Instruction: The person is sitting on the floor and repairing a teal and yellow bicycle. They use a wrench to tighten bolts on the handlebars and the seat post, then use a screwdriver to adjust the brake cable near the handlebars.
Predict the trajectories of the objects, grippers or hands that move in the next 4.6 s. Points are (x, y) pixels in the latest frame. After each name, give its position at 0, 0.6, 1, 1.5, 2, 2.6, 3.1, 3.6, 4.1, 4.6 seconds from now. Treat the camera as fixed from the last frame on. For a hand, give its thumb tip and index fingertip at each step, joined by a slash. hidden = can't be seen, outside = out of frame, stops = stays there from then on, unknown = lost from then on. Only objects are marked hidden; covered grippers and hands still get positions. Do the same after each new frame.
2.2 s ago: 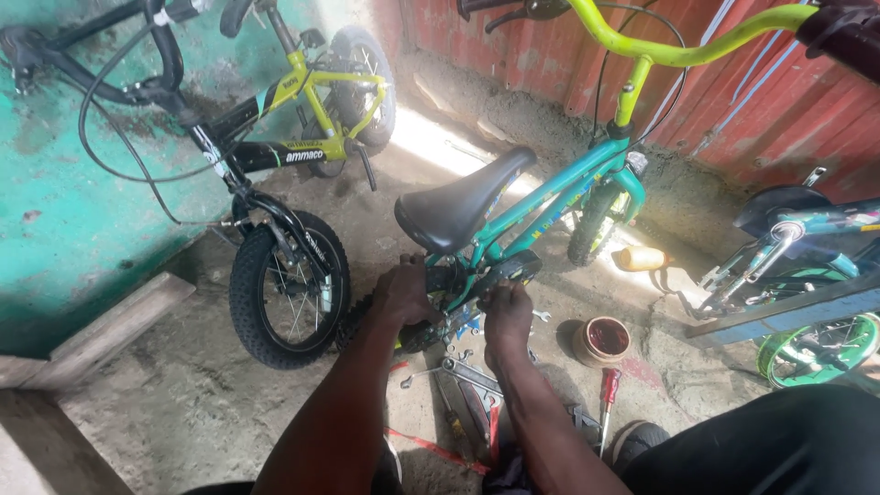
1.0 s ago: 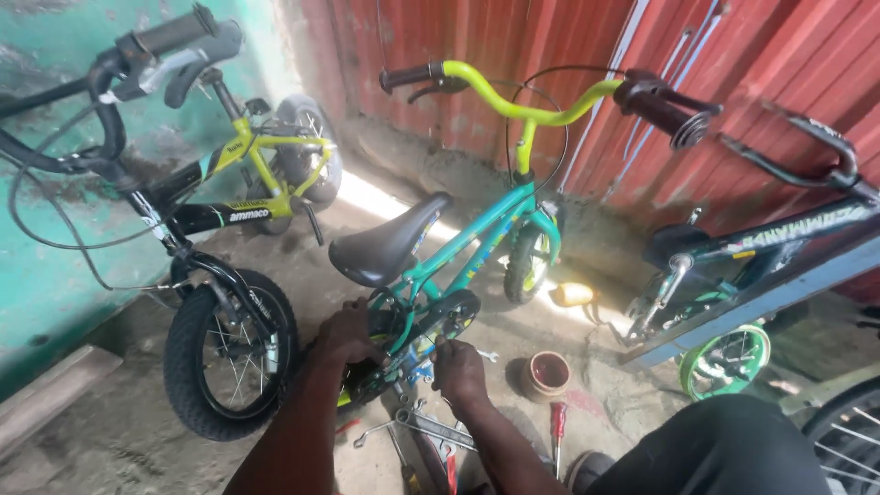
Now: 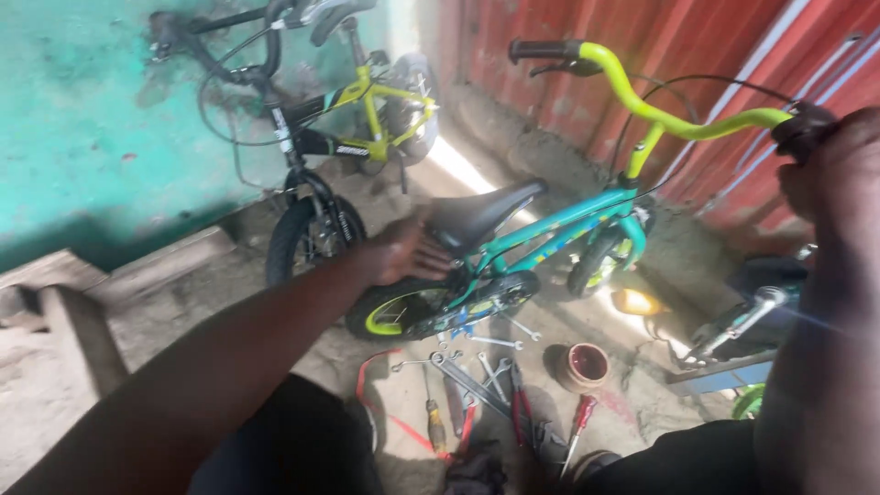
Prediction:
teal and yellow child's bicycle: (550, 234) (540, 231) (510, 220) (494, 206) (489, 193) (527, 219) (488, 200) (498, 197) (481, 186) (476, 189)
left hand: (420, 202)/(445, 244) (470, 197)/(459, 208) (400, 188)/(404, 195) (377, 194)/(390, 213) (363, 167)/(366, 187) (500, 199)/(495, 183) (454, 179)/(444, 174) (428, 224)/(395, 166) (377, 205)/(357, 179) (355, 187)/(343, 178)
right hand: (792, 175)/(822, 154) (774, 145)/(757, 154) (719, 104)/(704, 119) (641, 96)/(642, 91) (590, 71)/(598, 60) (713, 141)/(708, 138) (676, 116)/(690, 104) (661, 103)/(670, 92) (613, 114)/(639, 62) (577, 122)/(616, 42)

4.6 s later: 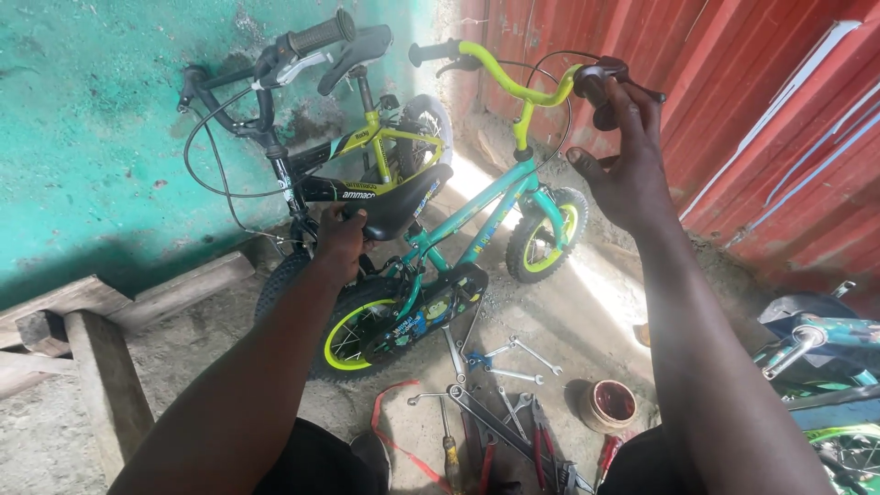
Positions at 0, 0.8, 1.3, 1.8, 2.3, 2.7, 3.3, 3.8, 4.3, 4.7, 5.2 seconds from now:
teal and yellow child's bicycle: (474, 220) (506, 224) (516, 232) (516, 229) (516, 224) (512, 229) (529, 227) (530, 226) (536, 223) stops
left hand: (361, 214)/(351, 205) (419, 225)/(414, 235) (465, 250)/(443, 225) (467, 255)/(446, 223) (476, 253)/(455, 224) (477, 249)/(456, 221) (504, 262)/(491, 272) (525, 282)/(517, 287) (530, 266)/(519, 282) (526, 271)/(518, 284) (534, 263)/(527, 282)
right hand: (571, 157)/(607, 80) (682, 127)/(692, 123) (617, 194)/(615, 195) (476, 271)/(482, 271) (506, 267)/(502, 270) (483, 304)/(472, 295) (487, 303)/(481, 296) (533, 300)/(526, 293) (549, 306)/(540, 298) (540, 310)/(520, 314) (558, 290)/(539, 286)

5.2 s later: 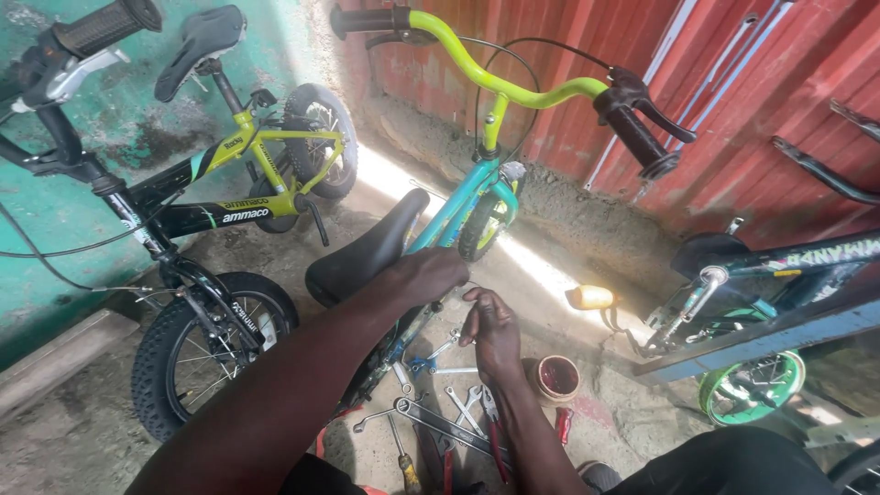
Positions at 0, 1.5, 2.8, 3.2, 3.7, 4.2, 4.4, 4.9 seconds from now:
teal and yellow child's bicycle: (443, 227) (449, 254) (511, 216) (511, 216) (478, 238) (427, 263) (421, 256) (414, 252)
yellow oil bottle with red cap: (593, 297) hidden (582, 305) (676, 414) (665, 413) stops
left hand: (455, 271)/(451, 293) (441, 237)/(447, 235) (556, 291)/(571, 270) (493, 267)/(511, 260) (416, 259)/(420, 180) (406, 252)/(395, 219) (383, 253)/(358, 223) (372, 249)/(333, 260)
right hand: (483, 297)/(464, 297) (563, 266)/(549, 272) (587, 312)/(596, 299) (653, 415)/(691, 406) (654, 428)/(667, 429) (521, 324)/(516, 291) (464, 325)/(469, 293) (526, 170)/(538, 136)

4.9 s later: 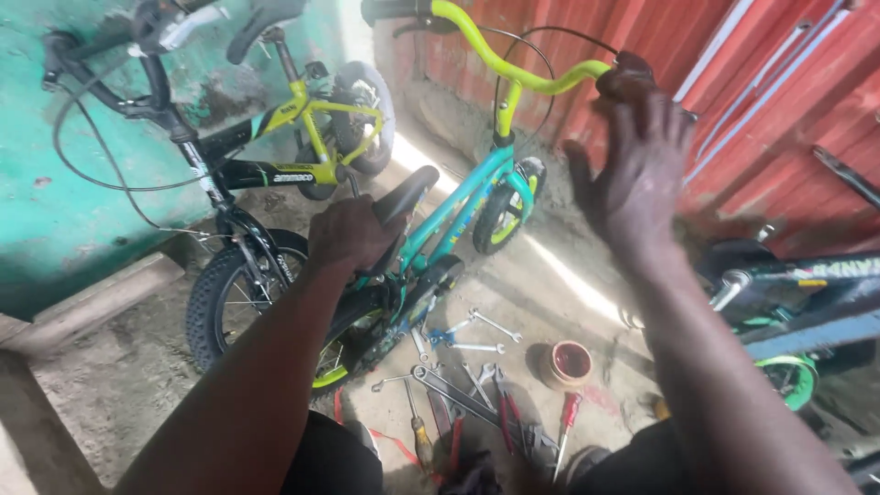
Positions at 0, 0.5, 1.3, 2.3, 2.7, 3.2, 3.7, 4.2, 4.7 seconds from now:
teal and yellow child's bicycle: (451, 220) (450, 224) (473, 222) (457, 226) (446, 220) (448, 216) (456, 210) (459, 213) (447, 205)
black brake cable housing: (550, 29) (550, 29) (550, 29) (550, 29) (550, 29) (550, 29) (556, 33) (566, 54) (552, 46)
left hand: (407, 218)/(368, 226) (406, 234)/(378, 228) (435, 234)/(414, 217) (406, 247)/(374, 234) (411, 236)/(382, 218) (406, 234)/(380, 213) (411, 234)/(385, 222) (420, 240)/(392, 227) (396, 228)/(366, 216)
right hand: (569, 149)/(586, 115) (634, 136)/(648, 132) (635, 155)/(689, 134) (615, 94)/(682, 62) (434, 258)/(435, 264) (425, 272)/(426, 273) (444, 256)/(441, 259) (522, 179)/(513, 180) (659, 153)/(662, 167)

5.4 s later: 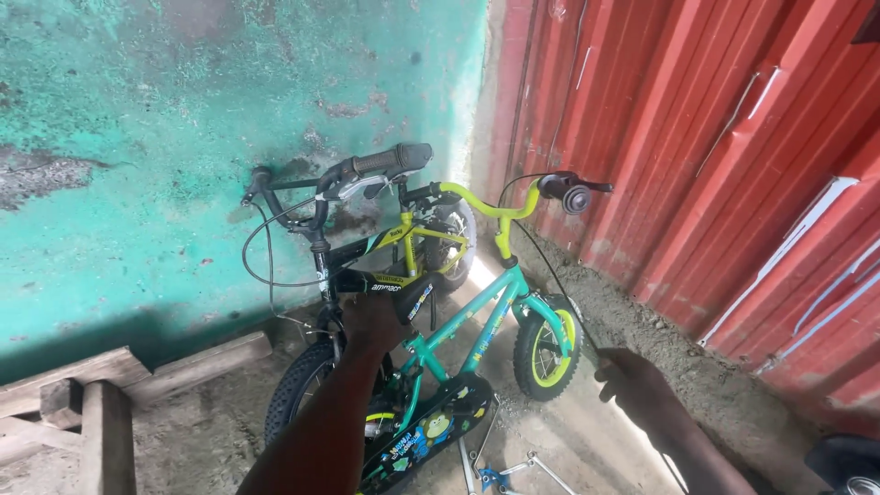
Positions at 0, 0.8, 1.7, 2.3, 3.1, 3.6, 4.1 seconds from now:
black brake cable housing: (557, 282) (572, 395) (588, 430) (607, 421) (694, 281) (738, 362) (803, 484)
left hand: (408, 334)/(381, 313) (438, 325)/(419, 304) (589, 395)/(595, 404) (593, 382)/(596, 374) (570, 371)/(560, 344) (555, 344)/(546, 341) (705, 488)/(670, 476)
right hand: (610, 366)/(599, 358) (598, 429)/(590, 444) (603, 473)/(595, 488) (628, 451)/(616, 401) outside unknown

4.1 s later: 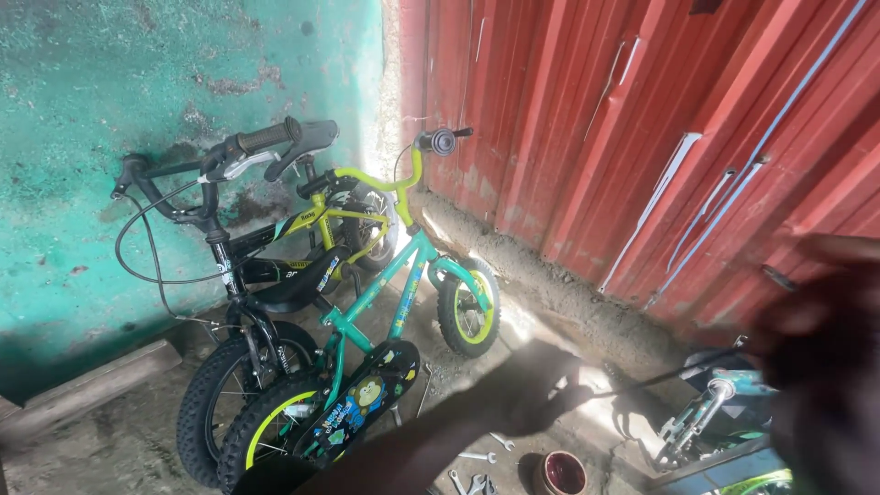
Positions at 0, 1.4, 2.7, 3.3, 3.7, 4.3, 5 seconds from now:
black brake cable housing: (660, 378) (489, 432) outside (476, 438) (466, 426) (455, 436) (467, 440)
left hand: (585, 393)/(561, 391) (474, 342)/(484, 340) (489, 454)/(500, 472) (481, 412)/(493, 439) (475, 423)/(490, 442) (494, 352)/(489, 362) (498, 360)/(499, 371)
right hand: (865, 277)/(819, 247) outside outside/(509, 487) (477, 383)/(471, 387) (487, 390)/(484, 391) (494, 399)/(478, 393) (498, 400)/(485, 398)

